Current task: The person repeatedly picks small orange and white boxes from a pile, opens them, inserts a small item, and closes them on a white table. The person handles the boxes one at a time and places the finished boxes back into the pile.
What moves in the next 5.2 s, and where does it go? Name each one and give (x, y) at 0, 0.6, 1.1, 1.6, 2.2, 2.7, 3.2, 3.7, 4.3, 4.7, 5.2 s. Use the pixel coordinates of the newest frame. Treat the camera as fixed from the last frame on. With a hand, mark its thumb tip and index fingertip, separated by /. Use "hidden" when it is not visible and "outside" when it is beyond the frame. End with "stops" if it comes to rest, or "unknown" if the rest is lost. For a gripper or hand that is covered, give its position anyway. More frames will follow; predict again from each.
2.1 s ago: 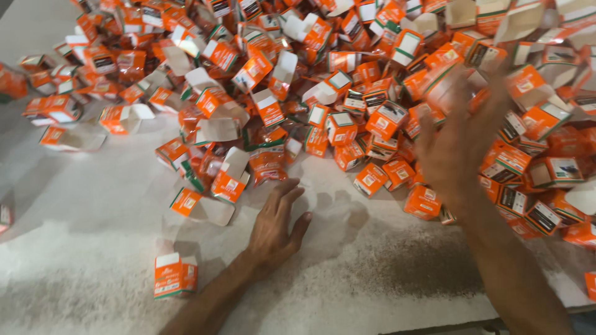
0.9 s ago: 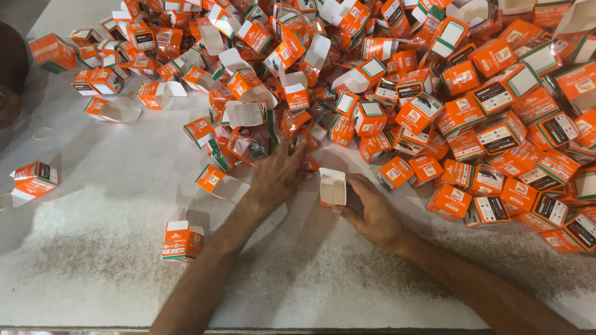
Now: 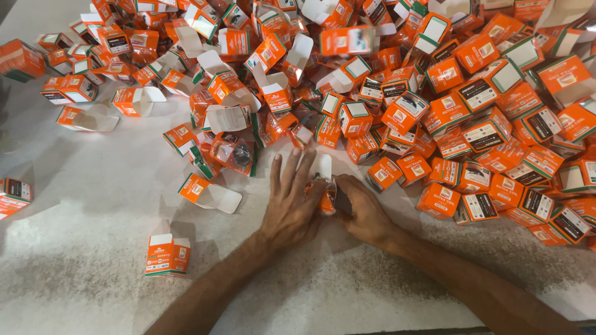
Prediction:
small orange and white box: (324, 188) (317, 190) (315, 193) (321, 196) (319, 198) (425, 81) (439, 150) stops
small orange and white box: (276, 96) (276, 96) (276, 96) (276, 96) (276, 96) (280, 95) (324, 186) (326, 190) (324, 182) (320, 189) (319, 190)
orange and green plastic packet: hidden hidden hidden hidden hidden hidden (293, 120) (284, 136) (328, 190) (323, 189) (322, 191)
left hand: (330, 208)/(324, 182) (318, 190)/(313, 179) (312, 186)/(314, 185) (318, 212)/(321, 191) (317, 216)/(320, 204) (281, 106)/(276, 79) (299, 125)/(297, 109) (290, 145)/(289, 129) (322, 207)/(323, 180) (321, 189)/(314, 180) (315, 183)/(312, 182)
right hand: (334, 210)/(331, 181) (324, 213)/(331, 180) (325, 213)/(322, 191) (322, 210)/(334, 189) (325, 214)/(319, 180) (334, 195)/(340, 160) (321, 209)/(328, 173) (327, 210)/(333, 178) (322, 212)/(326, 181) stops

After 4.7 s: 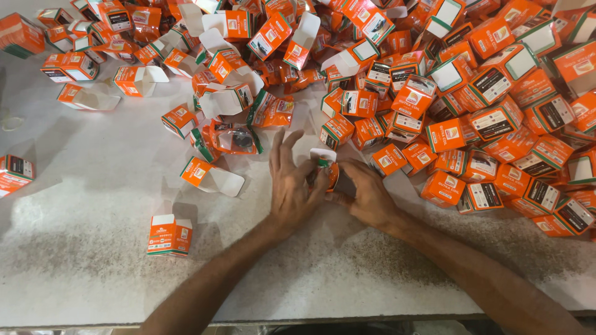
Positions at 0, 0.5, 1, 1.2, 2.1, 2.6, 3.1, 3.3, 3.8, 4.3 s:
small orange and white box: (325, 171) (322, 173) (321, 174) (326, 179) (324, 175) (322, 175) (325, 177) (327, 176) (324, 177) (362, 161)
small orange and white box: (207, 175) (207, 175) (207, 175) (207, 175) (207, 175) (207, 175) (207, 175) (207, 175) (207, 175) (242, 173)
left hand: (325, 172)/(318, 163) (319, 167)/(315, 166) (319, 171)/(318, 169) (317, 179)/(320, 159) (312, 177)/(316, 162) (314, 173)/(319, 162) (324, 190)/(322, 173) (322, 189)/(320, 176) (310, 197)/(320, 180) (248, 193)/(242, 159)
right hand: (324, 197)/(331, 160) (326, 195)/(332, 163) (326, 195)/(327, 173) (325, 196)/(333, 172) (328, 192)/(341, 169) (327, 193)/(339, 170) (327, 192)/(342, 166) (327, 192)/(341, 166) (337, 194)/(333, 160) (312, 224)/(316, 177)

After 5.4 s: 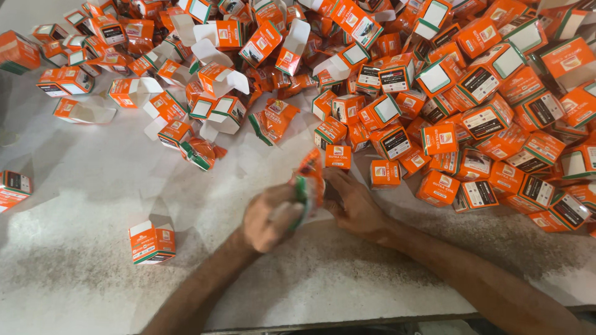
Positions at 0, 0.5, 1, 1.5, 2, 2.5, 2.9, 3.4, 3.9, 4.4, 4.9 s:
small orange and white box: (319, 191) (313, 179) (308, 179) (307, 181) (311, 187) (314, 184) (360, 153) hidden hidden hidden hidden
small orange and white box: (224, 114) (224, 114) (224, 114) (224, 114) (224, 114) (224, 114) (224, 114) (224, 114) (228, 107) (342, 184) (325, 200)
left hand: (294, 207)/(295, 199) (306, 186)/(306, 174) (308, 174)/(307, 169) (299, 175)/(310, 174) (309, 203)/(313, 177) (311, 205)/(311, 192) (294, 191)/(290, 170) (233, 139)/(218, 117) (254, 137)/(246, 113) (325, 199)/(341, 164) (292, 127)/(277, 97)
right hand: (322, 202)/(318, 175) (322, 202)/(318, 163) (316, 203)/(323, 164) (322, 204)/(312, 177) (324, 201)/(324, 176) (322, 202)/(321, 172) (348, 169)/(355, 141) (326, 188)/(328, 159) (312, 208)/(310, 170) (322, 208)/(338, 154) (328, 213)/(334, 181)

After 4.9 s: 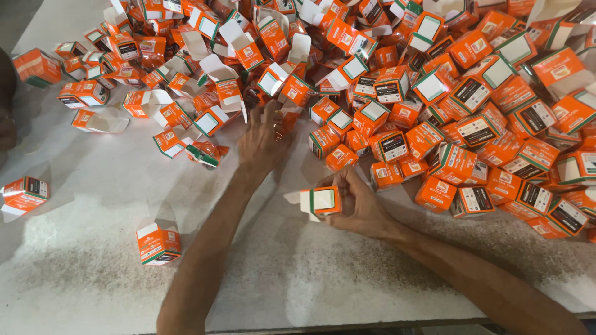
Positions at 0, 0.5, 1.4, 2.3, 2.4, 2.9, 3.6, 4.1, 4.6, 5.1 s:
small orange and white box: (319, 201) (314, 188) (315, 186) (314, 190) (315, 191) (315, 196) (319, 198) hidden hidden hidden
orange and green plastic packet: (282, 123) (254, 162) (316, 190) (315, 193) hidden hidden hidden hidden hidden hidden
small orange and white box: (295, 91) (295, 91) (295, 91) (295, 91) (295, 91) (295, 91) (295, 91) (290, 121) (302, 203) (308, 193)
orange and green plastic packet: (205, 154) (205, 154) (205, 154) (205, 154) (205, 154) (205, 154) (205, 154) (205, 154) (205, 154) (259, 176)
left hand: (292, 135)/(278, 106) (270, 165)/(257, 149) (315, 189)/(300, 169) (311, 185)/(311, 182) (311, 189)/(315, 177) (315, 207)/(316, 192) (310, 219)/(313, 209) (295, 130)/(286, 112) (245, 180)/(244, 162) (265, 187)/(254, 173)
right hand: (326, 218)/(332, 186) (321, 214)/(321, 176) (319, 212)/(319, 177) (320, 210)/(322, 190) (320, 211)/(323, 191) (318, 210)/(329, 186) (328, 212)/(326, 179) (324, 192)/(340, 154) (305, 225)/(309, 192) (314, 214)/(320, 179)

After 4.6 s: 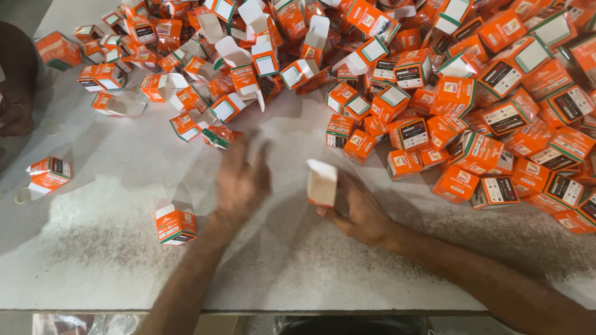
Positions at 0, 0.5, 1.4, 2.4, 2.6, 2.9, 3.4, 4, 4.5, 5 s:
small orange and white box: (322, 184) (329, 174) (330, 179) (324, 178) (325, 178) (329, 182) (331, 182) (339, 168) (420, 96) (420, 96)
orange and green plastic packet: (220, 138) (274, 161) (330, 184) (323, 180) (325, 180) hidden hidden hidden hidden hidden
small orange and white box: (227, 107) (227, 107) (227, 107) (227, 107) (227, 107) (227, 107) (227, 107) (227, 107) (277, 151) (329, 168)
left hand: (260, 165)/(260, 146) (280, 172)/(269, 158) (324, 194)/(328, 172) (309, 173)/(320, 168) (322, 173)/(320, 173) (320, 190)/(328, 172) (325, 197)/(324, 184) (304, 185)/(301, 160) (291, 165)/(274, 141) (279, 96)/(271, 69)
right hand: (320, 211)/(324, 178) (329, 200)/(336, 165) (333, 199)/(334, 172) (329, 200)/(332, 180) (329, 199)/(333, 178) (329, 199)/(340, 176) (329, 200)/(343, 173) (342, 181)/(350, 146) (332, 196)/(326, 165) (328, 191)/(332, 161)

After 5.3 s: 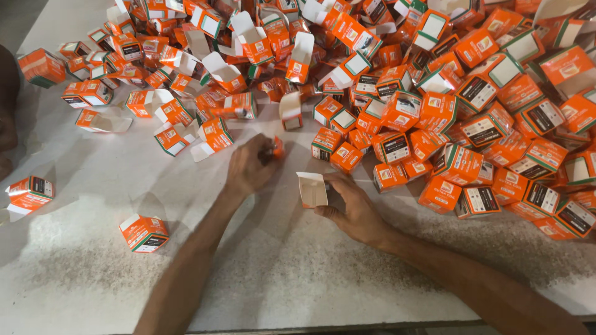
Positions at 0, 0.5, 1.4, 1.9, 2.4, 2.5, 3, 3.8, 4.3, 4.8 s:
small orange and white box: (313, 191) (314, 191) (312, 185) (308, 187) (315, 194) (314, 196) (315, 192) (321, 198) (459, 60) (478, 55)
orange and green plastic packet: (275, 149) (315, 197) (314, 189) (308, 191) hidden hidden hidden hidden hidden hidden
left hand: (281, 154)/(270, 143) (313, 209)/(314, 187) (308, 185)/(307, 182) (297, 184)/(309, 182) (308, 207)/(315, 184) (308, 211)/(314, 188) (312, 211)/(311, 202) (316, 214)/(313, 198) (310, 208)/(307, 188) (309, 204)/(307, 185)
right hand: (314, 210)/(319, 179) (324, 209)/(316, 181) (312, 210)/(321, 172) (321, 208)/(313, 183) (322, 209)/(325, 189) (322, 208)/(328, 188) (318, 207)/(327, 185) (321, 218)/(318, 182) (395, 134)/(410, 104) (336, 210)/(318, 203)

